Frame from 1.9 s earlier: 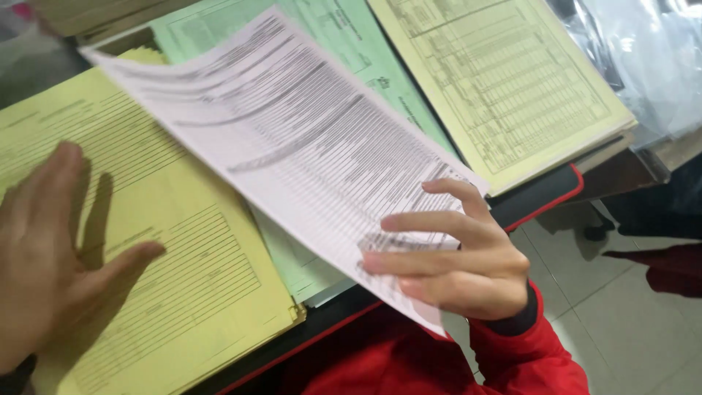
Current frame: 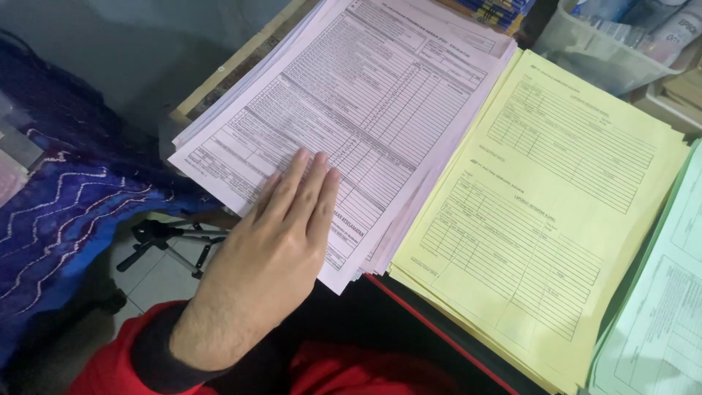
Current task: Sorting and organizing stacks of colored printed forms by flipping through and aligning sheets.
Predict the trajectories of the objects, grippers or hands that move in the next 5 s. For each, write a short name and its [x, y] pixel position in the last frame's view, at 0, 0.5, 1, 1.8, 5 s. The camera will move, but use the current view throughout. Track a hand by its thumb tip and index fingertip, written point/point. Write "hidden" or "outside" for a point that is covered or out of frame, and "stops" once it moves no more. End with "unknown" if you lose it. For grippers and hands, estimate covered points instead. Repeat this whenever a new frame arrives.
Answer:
pink checklist form: [340, 132] [351, 124] [355, 122] [353, 116] [353, 116]
left hand: [317, 227]/[334, 173] [328, 240]/[348, 156] [368, 228]/[368, 149] [349, 170]/[355, 106] unknown

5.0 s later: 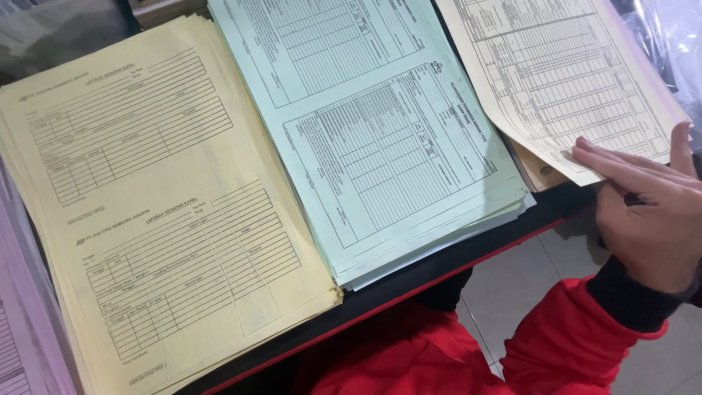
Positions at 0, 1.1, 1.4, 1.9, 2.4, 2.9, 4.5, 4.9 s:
yellow landscape table form: [559, 66] [315, 193] [194, 242] [149, 226] [146, 229] [131, 243] [157, 212] [156, 221]
right hand: [609, 170]/[575, 155] [441, 282]/[440, 293] [358, 253]/[372, 220] [318, 365]/[317, 364] [238, 314]/[189, 329] [262, 305]/[228, 320] [523, 171]/[555, 119] [533, 158]/[555, 118]

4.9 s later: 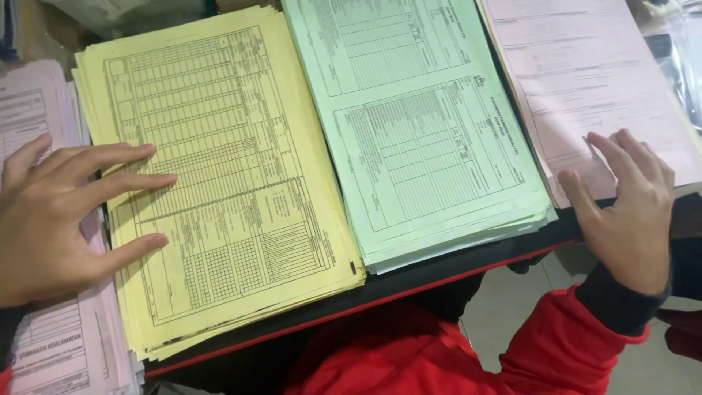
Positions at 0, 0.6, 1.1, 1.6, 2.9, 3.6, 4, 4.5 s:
pink form with horizontal sections: [587, 82] [582, 79] [289, 200] [177, 164] [32, 249] [33, 250] [68, 233] [33, 249]
left hand: [162, 249]/[166, 178] [164, 237]/[164, 167] [104, 190]/[23, 136] outside outside [2, 377]/outside outside [118, 114]/[83, 144]
right hand: [566, 174]/[592, 140] [655, 148]/[666, 142] [422, 259]/[414, 236] [394, 263]/[425, 281] outside outside outside outside/[74, 386]

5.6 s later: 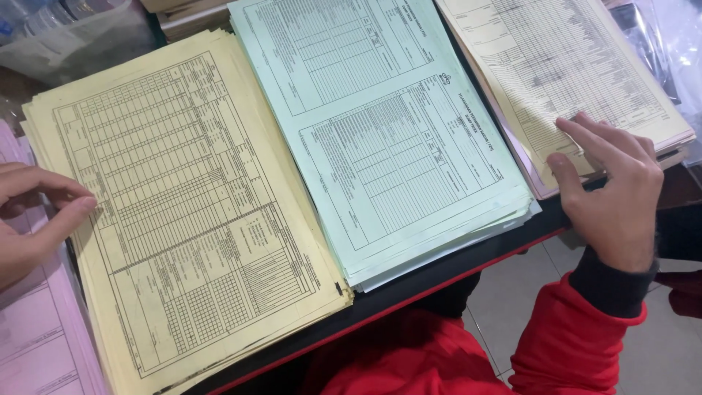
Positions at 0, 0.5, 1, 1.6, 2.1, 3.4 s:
yellow smudged grid form: [559, 60] [568, 63] [496, 127] [292, 179] [184, 208] [182, 219]
left hand: [92, 198]/[89, 200] [85, 202]/[84, 197] [83, 198]/[76, 172] [126, 224]/[126, 208] [91, 312]/[84, 332] [206, 295]/[197, 206]
right hand: [554, 156]/[564, 122] [609, 133]/[605, 122] [592, 198]/[618, 193] [433, 168]/[459, 189] [378, 202]/[453, 179] [286, 321]/[253, 314]

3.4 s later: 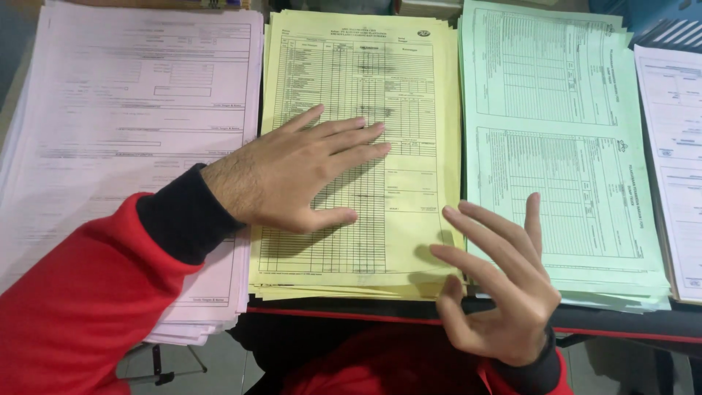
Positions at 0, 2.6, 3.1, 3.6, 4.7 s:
pink four-panel form: [675, 170] hidden hidden [408, 183] [40, 221]
left hand: [357, 223]/[390, 148] [353, 220]/[381, 150] [356, 187]/[363, 76] [281, 105]/[260, 121] [91, 304]/[118, 254]

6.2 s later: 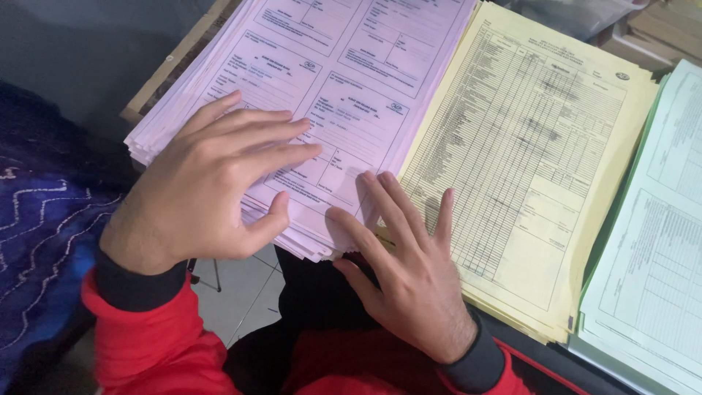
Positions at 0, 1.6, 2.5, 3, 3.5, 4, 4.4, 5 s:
pink four-panel form: [318, 99] [304, 86] stops
yellow two-part form: outside outside hidden hidden outside [684, 259] [616, 173] [570, 173]
left hand: [288, 197]/[319, 149] [480, 107]/[469, 87] [481, 107]/[472, 86] [483, 107]/[475, 88] [519, 133]/[632, 39] [532, 164]/[517, 160] [511, 243]/[491, 241] [491, 227]/[550, 175]
right hand: [337, 256]/[333, 213] outside unknown

